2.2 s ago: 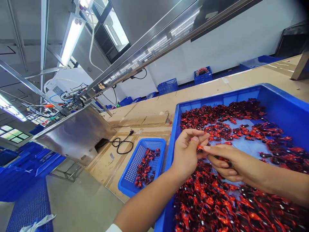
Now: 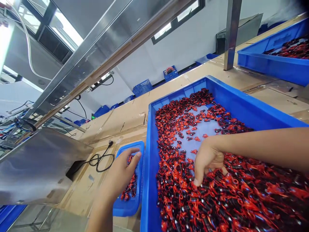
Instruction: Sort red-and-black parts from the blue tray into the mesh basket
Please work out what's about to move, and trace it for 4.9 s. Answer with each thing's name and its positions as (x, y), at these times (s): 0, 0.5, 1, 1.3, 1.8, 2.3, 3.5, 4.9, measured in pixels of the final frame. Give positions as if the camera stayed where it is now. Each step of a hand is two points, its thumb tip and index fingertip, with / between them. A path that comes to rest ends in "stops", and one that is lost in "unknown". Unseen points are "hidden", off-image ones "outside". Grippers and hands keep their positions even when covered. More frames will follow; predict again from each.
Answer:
large handful of red-and-black parts: hidden hidden hidden (193, 117) (182, 127) (193, 137) (186, 127) (178, 123)
left hand: (141, 152)/(141, 151) (214, 110)/(205, 107) (189, 115)/(194, 120) (193, 117)/(219, 136) (181, 123)/(198, 125) (187, 120)/(200, 128) (177, 116)/(190, 117) (175, 109)/(180, 110)

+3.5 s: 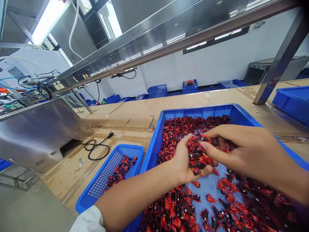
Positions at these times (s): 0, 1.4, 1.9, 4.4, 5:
large handful of red-and-black parts: (198, 153) (193, 148) (197, 152) (201, 159) (194, 147)
small bunch of red-and-black parts: hidden (215, 118) (215, 124) hidden (217, 147)
left hand: (191, 136)/(208, 146) (194, 131)/(200, 134) (196, 133)/(210, 143) (201, 139)/(220, 148) (191, 131)/(205, 135)
right hand: (205, 141)/(205, 140) (216, 118)/(210, 117) (217, 122)/(207, 122) unknown

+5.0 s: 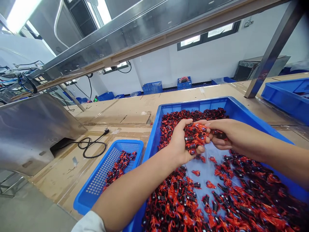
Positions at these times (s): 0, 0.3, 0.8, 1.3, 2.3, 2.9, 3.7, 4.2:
large handful of red-and-black parts: (195, 137) (194, 135) (203, 147) (200, 141) (201, 142) (197, 140) (193, 136) (195, 137)
small bunch of red-and-black parts: (218, 134) (228, 129) (222, 134) (225, 129) (228, 131) (225, 128) (221, 145) (225, 133)
left hand: (192, 121)/(207, 124) (193, 120)/(203, 119) (204, 129)/(218, 138) (199, 125)/(219, 130) (201, 123)/(219, 130) (196, 122)/(217, 127) (191, 121)/(207, 123) (192, 121)/(206, 125)
right hand: (200, 124)/(206, 134) (208, 118)/(216, 126) (198, 143)/(216, 143) (206, 118)/(222, 131) (208, 118)/(211, 124) (209, 114)/(207, 120) (200, 148)/(197, 142) (214, 115)/(217, 133)

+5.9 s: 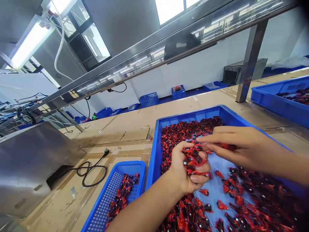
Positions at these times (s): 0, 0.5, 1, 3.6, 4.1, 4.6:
large handful of red-and-black parts: (194, 160) (197, 166) (199, 163) hidden hidden (193, 149)
small bunch of red-and-black parts: (227, 146) (227, 143) (227, 140) (137, 171) hidden hidden
left hand: (196, 146)/(203, 156) (198, 149)/(207, 163) (197, 146)/(203, 151) unknown
right hand: (210, 146)/(198, 143) (211, 157)/(197, 153) (214, 126)/(213, 138) (123, 168)/(134, 176) (109, 186)/(111, 179) unknown

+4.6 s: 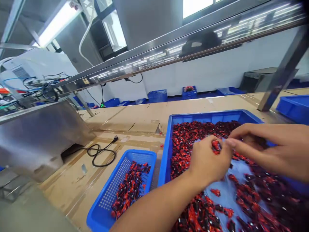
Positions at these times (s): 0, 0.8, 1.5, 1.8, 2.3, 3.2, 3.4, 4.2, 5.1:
large handful of red-and-black parts: (216, 147) (225, 154) (216, 158) (216, 158) (216, 159) (218, 163) (219, 161) (218, 161) (226, 163)
small bunch of red-and-black parts: hidden (247, 146) hidden hidden (255, 154) (237, 164) hidden hidden hidden
left hand: (233, 146)/(230, 155) (249, 154)/(236, 164) (211, 131)/(223, 149) (210, 133)/(225, 148) (209, 132)/(227, 148) (205, 137)/(224, 149) (207, 135)/(226, 149) (201, 137)/(219, 146) (209, 142)/(232, 152)

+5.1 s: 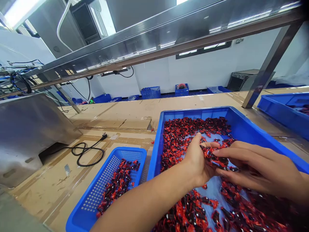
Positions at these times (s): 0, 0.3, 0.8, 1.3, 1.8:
small bunch of red-and-black parts: hidden hidden (281, 141) (257, 132) (257, 131)
left hand: (197, 137)/(217, 146) (200, 137)/(221, 148) (200, 134)/(219, 145) (196, 135)/(215, 142) (202, 132)/(225, 147)

